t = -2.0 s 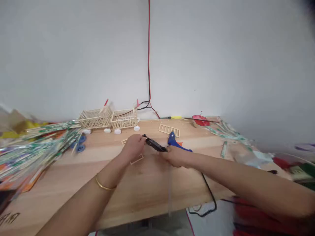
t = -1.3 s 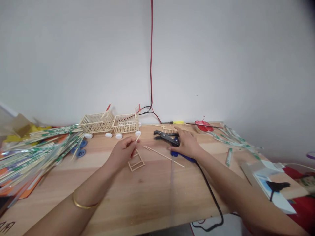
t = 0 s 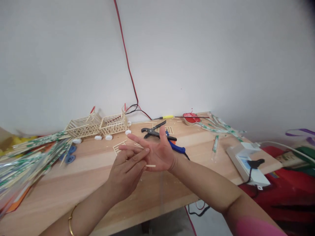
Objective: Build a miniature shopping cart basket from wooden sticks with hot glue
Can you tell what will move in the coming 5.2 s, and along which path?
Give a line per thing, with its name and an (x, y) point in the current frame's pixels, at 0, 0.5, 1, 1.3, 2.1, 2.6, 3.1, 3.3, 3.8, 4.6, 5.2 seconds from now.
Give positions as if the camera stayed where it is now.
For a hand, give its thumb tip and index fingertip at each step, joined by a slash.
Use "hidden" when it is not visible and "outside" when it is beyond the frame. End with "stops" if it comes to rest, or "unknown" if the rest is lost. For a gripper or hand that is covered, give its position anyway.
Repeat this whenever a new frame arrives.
short wooden stick: (149, 166) (153, 164) (158, 173) (153, 169) (159, 185) (154, 177) (150, 164) (151, 163) (150, 164) (158, 180) (151, 174)
left hand: (142, 164)/(148, 163) (143, 167)/(153, 162) (147, 175)/(157, 168) (142, 173)/(153, 161) (150, 184)/(157, 181) (144, 177)/(149, 178) (141, 167)/(148, 162) (142, 166)/(149, 161) (142, 167)/(149, 161) (146, 179)/(154, 175) (143, 176)/(147, 176)
right hand: (162, 127)/(127, 135) (163, 127)/(129, 138) (163, 128)/(132, 138) (164, 130)/(127, 147) (164, 126)/(132, 137) (175, 121)/(138, 130) (167, 127)/(130, 140) (167, 127)/(131, 140) (168, 127)/(131, 142) (163, 128)/(128, 141) (168, 122)/(139, 127)

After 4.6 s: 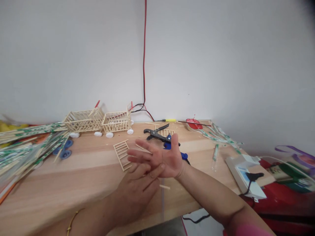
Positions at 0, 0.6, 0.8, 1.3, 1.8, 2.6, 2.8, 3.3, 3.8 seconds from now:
short wooden stick: (163, 187) (157, 179) (154, 172) (148, 164) (146, 163) (152, 171) (153, 171) (152, 171) (154, 173)
left hand: (151, 185)/(160, 181) (148, 181)/(151, 181) (147, 174)/(146, 178) (145, 167)/(139, 175) (145, 168)/(138, 176) (146, 170)/(145, 174) (146, 172)/(145, 174) (146, 172)/(146, 174) (147, 175)/(152, 171)
right hand: (173, 133)/(135, 142) (178, 127)/(147, 128) (180, 126)/(149, 127) (180, 125)/(150, 126) (181, 125)/(151, 125) (178, 127)/(154, 125) (177, 126)/(153, 126) (176, 126)/(148, 129) (171, 133)/(135, 146)

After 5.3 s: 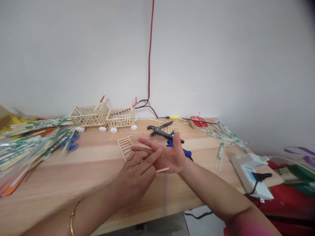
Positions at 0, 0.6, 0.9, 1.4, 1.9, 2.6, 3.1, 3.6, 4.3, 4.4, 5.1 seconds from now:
short wooden stick: (161, 170) (152, 154) (146, 147) (147, 152) (145, 151) (144, 153) stops
left hand: (150, 171)/(154, 172) (147, 156)/(148, 155) (140, 151)/(143, 149) (141, 153)/(144, 152) (139, 153)/(144, 151) (139, 153)/(140, 157) (140, 153)/(139, 158) (141, 154)/(139, 159) (140, 152)/(141, 156) stops
right hand: (176, 130)/(139, 140) (172, 129)/(142, 136) (166, 128)/(143, 136) (153, 145)/(135, 143) (147, 154)/(138, 150) (146, 153)/(143, 155) (145, 154)/(143, 158) (145, 154)/(144, 158) (144, 156)/(143, 159) stops

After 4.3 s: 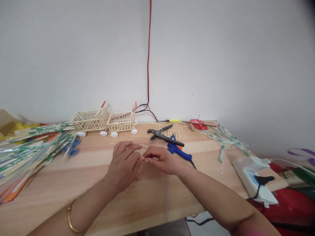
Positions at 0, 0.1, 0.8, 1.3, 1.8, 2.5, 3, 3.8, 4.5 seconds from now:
short wooden stick: (144, 159) (144, 159) (144, 160) (144, 160) (144, 160) (142, 158) (143, 156) (142, 156) (127, 156)
left hand: (140, 156)/(141, 160) (140, 156)/(141, 160) (140, 157)/(142, 159) (140, 156)/(142, 159) (140, 157)/(143, 158) (140, 156)/(142, 156) (139, 156)/(140, 160) (140, 155)/(138, 157) (124, 157)/(124, 159)
right hand: (144, 160)/(144, 163) (144, 161)/(144, 163) (144, 162)/(144, 163) (144, 162)/(144, 163) (143, 162)/(144, 163) (144, 159)/(144, 161) (146, 156)/(145, 155) (148, 154)/(147, 156) (131, 156)/(131, 157)

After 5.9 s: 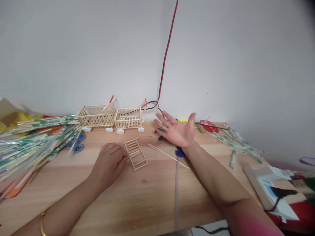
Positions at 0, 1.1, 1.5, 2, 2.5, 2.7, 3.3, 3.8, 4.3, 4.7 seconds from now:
short wooden stick: (132, 154) (136, 156) (135, 158) (136, 159) (137, 158) (137, 158) (136, 158) (137, 157) (137, 156) (138, 154)
left hand: (128, 156)/(127, 159) (133, 158)/(134, 160) (132, 160)/(134, 161) (134, 160)/(132, 164) stops
right hand: (193, 113)/(162, 112) (140, 156)/(138, 157) (139, 158)/(136, 160) (139, 159)/(136, 159) (143, 156)/(140, 157) (143, 157)/(141, 159) (142, 157)/(142, 158) (142, 157)/(141, 159) (142, 156)/(140, 158) (144, 151)/(142, 153)

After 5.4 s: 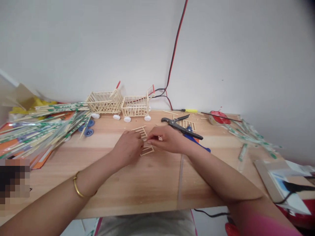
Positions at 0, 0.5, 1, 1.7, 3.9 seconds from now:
short wooden stick: (145, 140) (139, 138) (139, 134) (143, 136) (143, 134)
blue hot glue gun: (192, 138) (190, 141) (192, 139) (191, 137) (170, 141)
left hand: (144, 145)/(141, 149) (135, 140)/(136, 141) (136, 137)/(139, 136) (145, 140)/(147, 141) (140, 137)/(141, 138)
right hand: (149, 142)/(148, 143) (188, 146)/(187, 143) (195, 144)/(193, 133) (184, 146)/(178, 145) (159, 148)/(160, 149)

